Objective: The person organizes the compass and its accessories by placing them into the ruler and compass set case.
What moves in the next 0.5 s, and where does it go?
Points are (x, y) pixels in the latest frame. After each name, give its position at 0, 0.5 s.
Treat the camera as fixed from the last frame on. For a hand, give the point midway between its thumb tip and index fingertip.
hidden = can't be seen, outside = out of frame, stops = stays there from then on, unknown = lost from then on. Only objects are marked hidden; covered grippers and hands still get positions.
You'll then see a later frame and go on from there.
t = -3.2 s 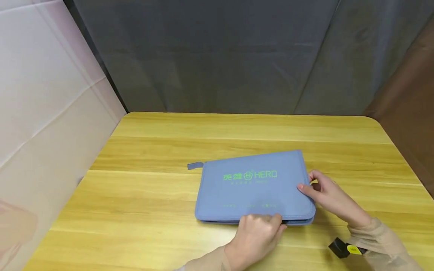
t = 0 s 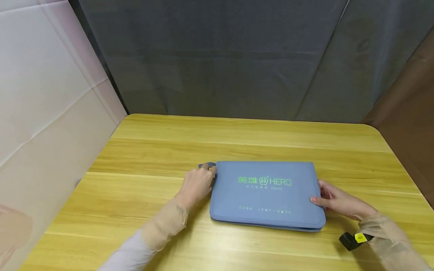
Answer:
left hand: (201, 174) (204, 164)

